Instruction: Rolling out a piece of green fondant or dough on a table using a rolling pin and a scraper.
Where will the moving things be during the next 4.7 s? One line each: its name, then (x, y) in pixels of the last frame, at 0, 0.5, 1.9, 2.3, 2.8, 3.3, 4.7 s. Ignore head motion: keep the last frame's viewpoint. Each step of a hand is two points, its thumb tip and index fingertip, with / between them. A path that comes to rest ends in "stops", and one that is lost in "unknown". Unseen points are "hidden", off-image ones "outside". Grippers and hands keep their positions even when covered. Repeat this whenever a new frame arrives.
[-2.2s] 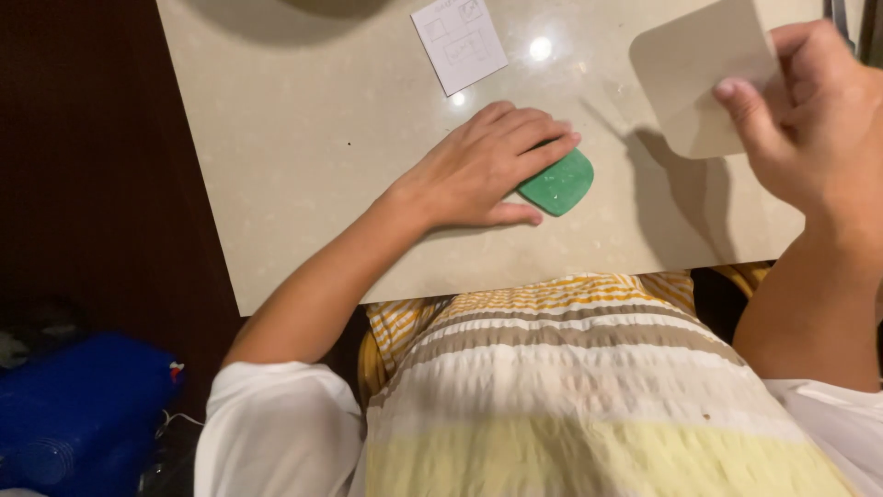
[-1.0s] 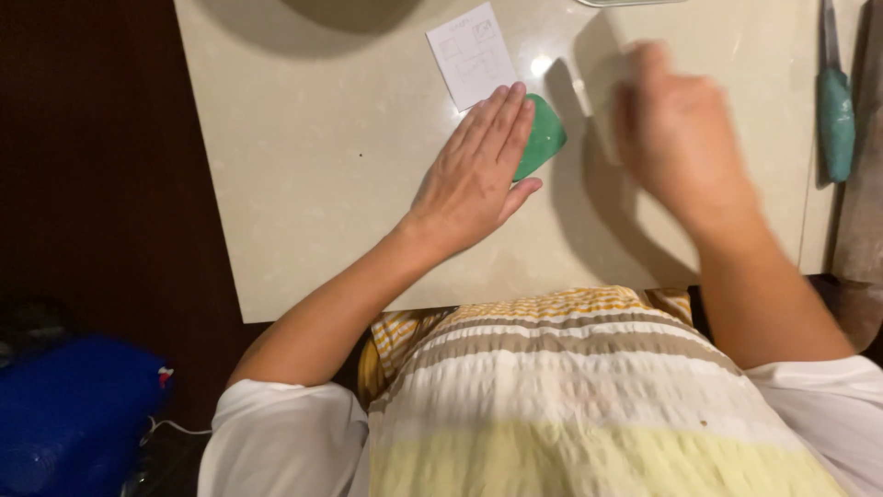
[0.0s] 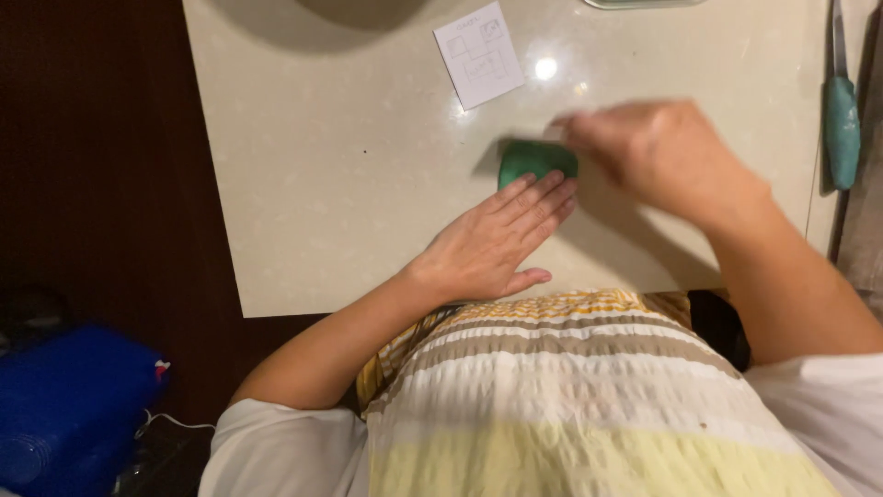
green fondant piece: (538, 171) (538, 178) (535, 165) (524, 157) (523, 163) hidden (553, 171)
white plastic dough scraper: (559, 133) (546, 155) (703, 88) (515, 121) (517, 133) (492, 165) (575, 118)
left hand: (551, 279)/(564, 200) (549, 275)/(567, 194) (522, 222)/(570, 171) (521, 271)/(552, 210) (540, 260)/(565, 191) (541, 263)/(559, 184) (552, 218)/(558, 174)
right hand: (591, 148)/(562, 134) (604, 147)/(573, 134) (725, 114)/(719, 103) (551, 112)/(538, 104) (553, 121)/(539, 116) (545, 158)/(520, 146) (602, 134)/(601, 111)

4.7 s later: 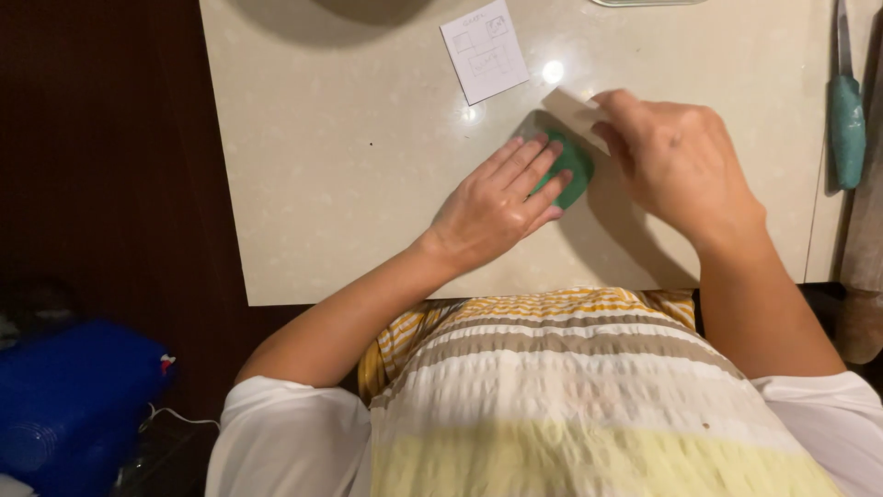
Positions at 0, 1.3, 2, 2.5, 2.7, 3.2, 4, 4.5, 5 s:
green fondant piece: (557, 170) (560, 165) (554, 169) (557, 165) (559, 171) (560, 143) (513, 173) stops
white plastic dough scraper: (579, 117) (650, 128) (639, 190) (565, 205) (564, 218) (722, 97) (726, 97) (726, 97) (717, 89)
left hand: (556, 216)/(562, 172) (535, 265)/(541, 167) (523, 236)/(568, 140) (499, 280)/(568, 150) (498, 284)/(567, 153) (555, 186)/(537, 110) (494, 212)/(475, 146) (505, 219)/(484, 135) (527, 268)/(531, 186)
right hand: (606, 133)/(604, 111) (659, 132)/(680, 104) (687, 183)/(663, 170) (585, 210)/(575, 207) (594, 206)/(579, 203) (727, 107)/(770, 59) (603, 187)/(609, 143) (534, 219)/(514, 128) (686, 149)/(767, 62)

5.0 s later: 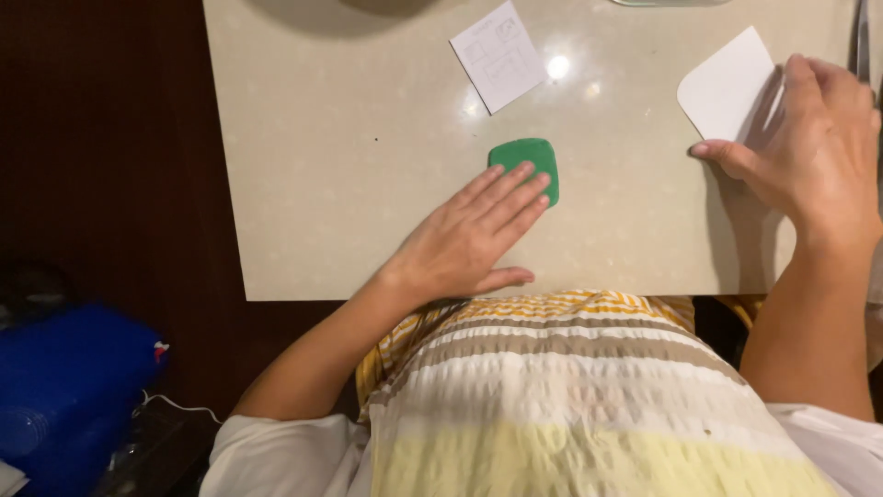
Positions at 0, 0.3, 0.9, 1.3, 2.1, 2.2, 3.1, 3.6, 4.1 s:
green fondant piece: (524, 170) (524, 166) (526, 175) (528, 181) (529, 186) (528, 180) (527, 167) (521, 179) (550, 196)
white plastic dough scraper: (734, 94) (673, 91) (511, 148) (632, 55) (733, 95) (708, 83) (727, 49) (714, 81) (714, 81)
left hand: (532, 271)/(540, 188) (541, 278)/(556, 185) (539, 274)/(554, 179) (535, 264)/(544, 165) (544, 255)/(535, 127) (546, 263)/(524, 145) (517, 205)/(510, 123) (517, 245)/(496, 124) (541, 249)/(525, 129)
right hand: (697, 153)/(786, 68) (666, 114)/(713, 80) (553, 142)/(528, 140) (647, 42)/(660, 28) (744, 81)/(767, 44) (710, 87)/(731, 54) (746, 55)/(763, 16) (534, 232)/(532, 138) (580, 222)/(562, 128)

